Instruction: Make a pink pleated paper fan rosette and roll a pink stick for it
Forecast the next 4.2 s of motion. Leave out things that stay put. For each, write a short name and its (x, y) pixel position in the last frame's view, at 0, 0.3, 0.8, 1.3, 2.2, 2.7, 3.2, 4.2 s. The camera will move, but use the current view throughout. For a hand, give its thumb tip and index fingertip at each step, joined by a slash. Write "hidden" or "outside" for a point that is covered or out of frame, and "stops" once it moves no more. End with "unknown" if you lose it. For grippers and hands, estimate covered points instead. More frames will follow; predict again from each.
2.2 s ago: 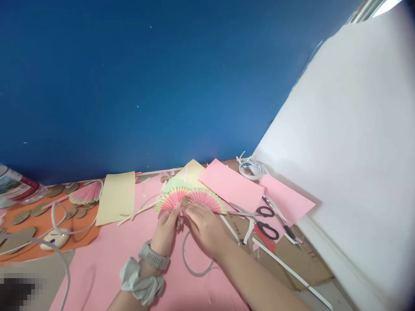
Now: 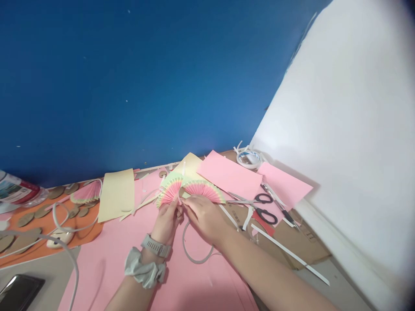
pink pleated paper fan with yellow-green edge: (171, 191) (171, 191) (174, 193) (187, 197) (173, 193) (186, 201) (190, 223) (184, 233)
left hand: (178, 195)/(184, 197) (178, 195)/(184, 197) (179, 196)/(186, 198) (191, 210)/(197, 211) (173, 201)/(181, 203) (185, 210)/(195, 210) (197, 234)/(206, 236) (188, 220)/(199, 232)
right hand: (186, 206)/(180, 205) (186, 207)/(180, 206) (190, 202)/(186, 203) (197, 195)/(193, 198) (256, 190)/(255, 195) (198, 187)/(197, 183) (190, 200)/(186, 201) (185, 214)/(189, 216)

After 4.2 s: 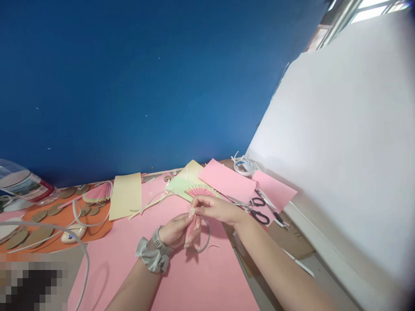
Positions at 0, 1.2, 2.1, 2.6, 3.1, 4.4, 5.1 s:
pink pleated paper fan with yellow-green edge: (191, 226) (174, 205) (169, 206) (174, 208) stops
pink pleated paper fan with yellow-green edge: (200, 192) (200, 192) (183, 197) (184, 224) (184, 243) outside outside
left hand: (195, 215)/(204, 226) (169, 193)/(173, 189) (163, 194)/(165, 190) (166, 192)/(171, 187) (168, 191)/(173, 187) (172, 192)/(177, 188) (168, 191)/(174, 187)
right hand: (193, 210)/(195, 213) (210, 204)/(219, 210) (212, 196)/(211, 200) (215, 232)/(212, 237) (206, 262)/(208, 264) (155, 308)/(147, 309) outside

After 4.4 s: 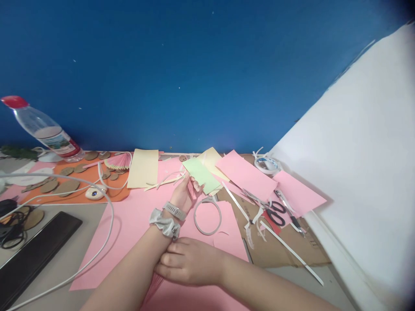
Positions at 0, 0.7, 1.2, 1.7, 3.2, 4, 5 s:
pink pleated paper fan with yellow-green edge: (191, 188) (189, 187) (189, 188) (190, 188) (200, 191) (220, 210) (213, 230)
pink pleated paper fan with yellow-green edge: (154, 286) (161, 279) (168, 273) (175, 260) (179, 254) (241, 244) (249, 294)
left hand: (190, 173)/(196, 170) (187, 171)/(192, 169) (188, 172)/(193, 170) (189, 172)/(195, 170) (201, 171)/(206, 182) (235, 191)/(232, 207) (219, 205)/(224, 221)
right hand: (166, 270)/(158, 269) (171, 276)/(175, 277) (175, 288)/(172, 258) (180, 270)/(189, 258) (189, 244)/(191, 245) (255, 227)/(251, 229) (248, 280)/(243, 275)

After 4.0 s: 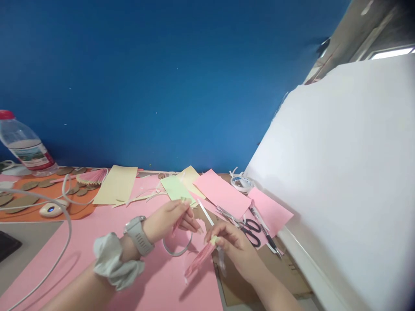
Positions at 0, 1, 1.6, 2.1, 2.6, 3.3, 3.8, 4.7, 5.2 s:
pink pleated paper fan with yellow-green edge: (180, 217) (172, 242) (187, 266) (185, 271) (184, 267) (186, 264) (191, 250) (182, 272) (183, 268)
pink pleated paper fan with yellow-green edge: (200, 258) outside (213, 286) (212, 280) (194, 274) (191, 271) (194, 271) (190, 279) (189, 277)
left hand: (194, 196)/(193, 215) (182, 213)/(186, 232) (193, 237)/(199, 266) (198, 244)/(196, 279) (197, 242)/(204, 287) (196, 240)/(201, 271) (199, 247)/(196, 271) (202, 247)/(202, 285) (201, 247)/(202, 278)
right hand: (214, 236)/(213, 240) (198, 299)/(197, 296) (212, 248)/(212, 258) (211, 242)/(210, 252) (203, 244)/(204, 251) (203, 249)/(206, 254) (204, 268)/(202, 257) (201, 267)/(206, 265) (200, 263)/(204, 263)

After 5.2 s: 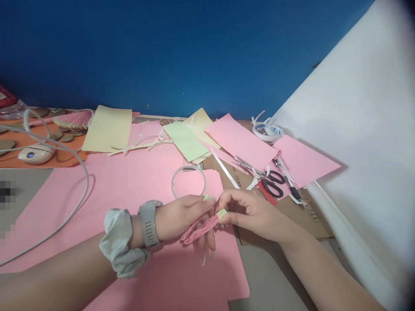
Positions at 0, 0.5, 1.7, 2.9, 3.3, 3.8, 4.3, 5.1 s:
pink pleated paper fan with yellow-green edge: (196, 219) (198, 218) (205, 218) (201, 224) (201, 223) (201, 223) (209, 216) (204, 208)
pink pleated paper fan with yellow-green edge: (204, 228) (202, 225) (207, 225) (205, 229) (204, 229) (205, 229) (213, 219) (206, 214)
left hand: (219, 200)/(219, 230) (219, 199)/(218, 227) (215, 207)/(217, 243) (215, 208)/(215, 248) (216, 209)/(214, 249) (218, 208)/(217, 250) (224, 221)/(212, 249) (220, 226)/(209, 223)
right hand: (217, 215)/(222, 216) (217, 213)/(221, 215) (217, 210)/(224, 211) (216, 211)/(224, 211) (216, 210)/(224, 210) (218, 209)/(226, 209) (218, 214)/(216, 202) (219, 212)/(217, 206)

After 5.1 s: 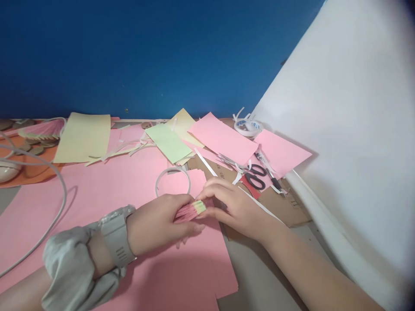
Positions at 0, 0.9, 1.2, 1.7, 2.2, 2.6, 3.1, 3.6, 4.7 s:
pink pleated paper fan with yellow-green edge: (187, 209) (200, 200) (202, 201) (203, 191) (198, 192) (199, 190) (206, 181) (206, 180) (207, 171)
pink pleated paper fan with yellow-green edge: (189, 215) (200, 206) (202, 207) (203, 196) (199, 198) (200, 195) (209, 197) (211, 199) (208, 207)
left hand: (204, 225)/(194, 223) (194, 207)/(199, 197) (189, 207)/(196, 205) (187, 201)/(188, 190) (186, 197)/(187, 196) (185, 197)/(187, 193) (187, 198)/(189, 194) (185, 198)/(189, 190) (182, 194)/(185, 181)
right hand: (201, 212)/(200, 205) (210, 207)/(210, 196) (208, 208)/(208, 198) (226, 191)/(223, 184) (219, 193)/(217, 187) (223, 191)/(220, 184) (216, 210)/(213, 174) (207, 210)/(214, 171) (221, 181)/(216, 189)

